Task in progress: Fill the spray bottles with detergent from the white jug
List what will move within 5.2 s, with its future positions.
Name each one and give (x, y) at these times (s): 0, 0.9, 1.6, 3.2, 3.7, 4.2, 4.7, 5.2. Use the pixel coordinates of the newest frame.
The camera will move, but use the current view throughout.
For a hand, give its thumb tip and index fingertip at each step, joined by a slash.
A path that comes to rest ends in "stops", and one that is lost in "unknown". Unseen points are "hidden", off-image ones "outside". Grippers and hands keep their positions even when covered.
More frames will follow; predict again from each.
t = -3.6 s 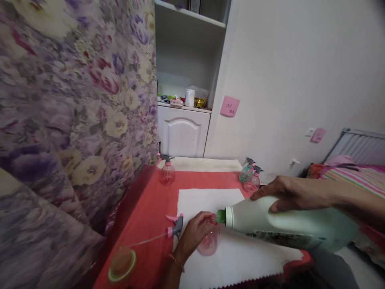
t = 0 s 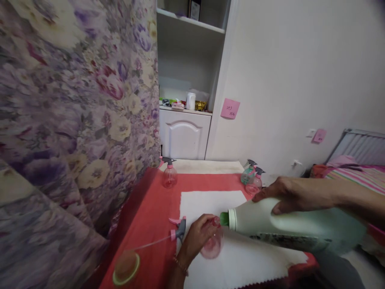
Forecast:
white detergent jug: (296, 225) (296, 224) (296, 224) (297, 227) (295, 238) (245, 185) (239, 184) (239, 184)
clear pink round bottle: (211, 242) (211, 241) (212, 242) (212, 241) (213, 240) (213, 238) (212, 235) (223, 235)
left hand: (218, 225)/(218, 221) (219, 226)/(219, 221) (218, 226)/(219, 220) (218, 226)/(218, 220) (217, 224)/(218, 219) (214, 223)/(216, 217) (215, 252)/(210, 218) (226, 241)/(216, 220)
right hand: (279, 214)/(256, 206) (279, 215)/(256, 208) (279, 214)/(256, 209) (280, 215)/(257, 205) (283, 221)/(263, 208) (260, 185)/(256, 171) (246, 194)/(251, 181) (255, 221)/(250, 213)

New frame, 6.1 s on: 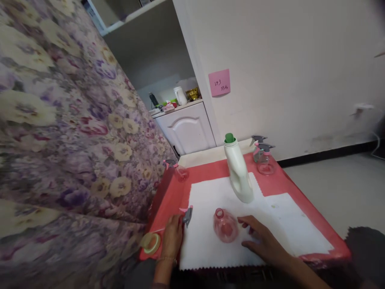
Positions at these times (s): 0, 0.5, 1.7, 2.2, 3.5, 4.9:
clear pink round bottle: (225, 226) (225, 226) (225, 226) (225, 226) (225, 226) (233, 229)
grey and pink spray head with tube: (186, 217) (185, 209) (211, 206) (215, 205) (215, 206) (222, 206)
left hand: (181, 222)/(184, 216) (184, 218)/(185, 213) (217, 214)/(216, 205) (221, 213)/(220, 201) (220, 216)/(217, 204) (241, 238)/(233, 221)
right hand: (246, 243)/(238, 222) (248, 239)/(240, 221) (251, 237)/(241, 223) (250, 238)/(240, 226) (221, 218)/(218, 211) (226, 220)/(224, 212)

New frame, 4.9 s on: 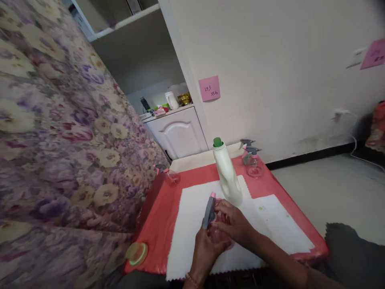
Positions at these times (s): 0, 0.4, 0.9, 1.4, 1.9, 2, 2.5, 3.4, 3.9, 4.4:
clear pink round bottle: (221, 234) (228, 238) (231, 237) stops
grey and pink spray head with tube: (210, 211) (220, 213) (220, 212) (219, 210) stops
left hand: (229, 244)/(221, 226) (233, 248)/(222, 213) (217, 214)/(222, 211) (222, 217)/(222, 215) (222, 216)/(223, 214) (222, 217)/(224, 215) (221, 217)/(221, 219) stops
right hand: (213, 226)/(211, 218) (222, 227)/(220, 220) (223, 227)/(219, 220) (224, 226)/(219, 219) (224, 226)/(222, 220) (223, 227)/(222, 219) (224, 226)/(224, 219) (224, 230)/(221, 218) (223, 230)/(219, 218) (222, 224)/(224, 219)

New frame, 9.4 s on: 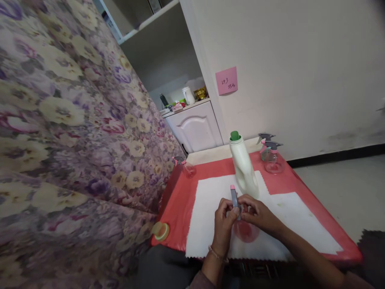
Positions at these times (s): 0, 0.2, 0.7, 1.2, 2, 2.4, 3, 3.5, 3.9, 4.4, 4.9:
clear pink round bottle: (246, 228) (246, 228) (246, 228) (246, 228) (246, 228) (246, 228) (246, 224) (242, 221) (245, 220) (248, 216) (249, 217)
left hand: (238, 208)/(238, 209) (238, 208)/(238, 210) (237, 205)/(236, 207) (237, 205)/(237, 207) (238, 203)/(239, 207) (237, 203)/(237, 208) (232, 207)/(237, 204) (243, 225)/(235, 204) (245, 223)/(235, 206) (238, 219)/(234, 210) (242, 220)/(237, 211)
right hand: (238, 216)/(237, 209) (237, 214)/(240, 209) (235, 216)/(239, 205) (236, 216)/(238, 207) (237, 216)/(238, 208) (235, 214)/(239, 207) (244, 224)/(239, 204) (246, 239)/(240, 205) (253, 227)/(241, 202) (261, 210)/(252, 202) (262, 210)/(253, 202)

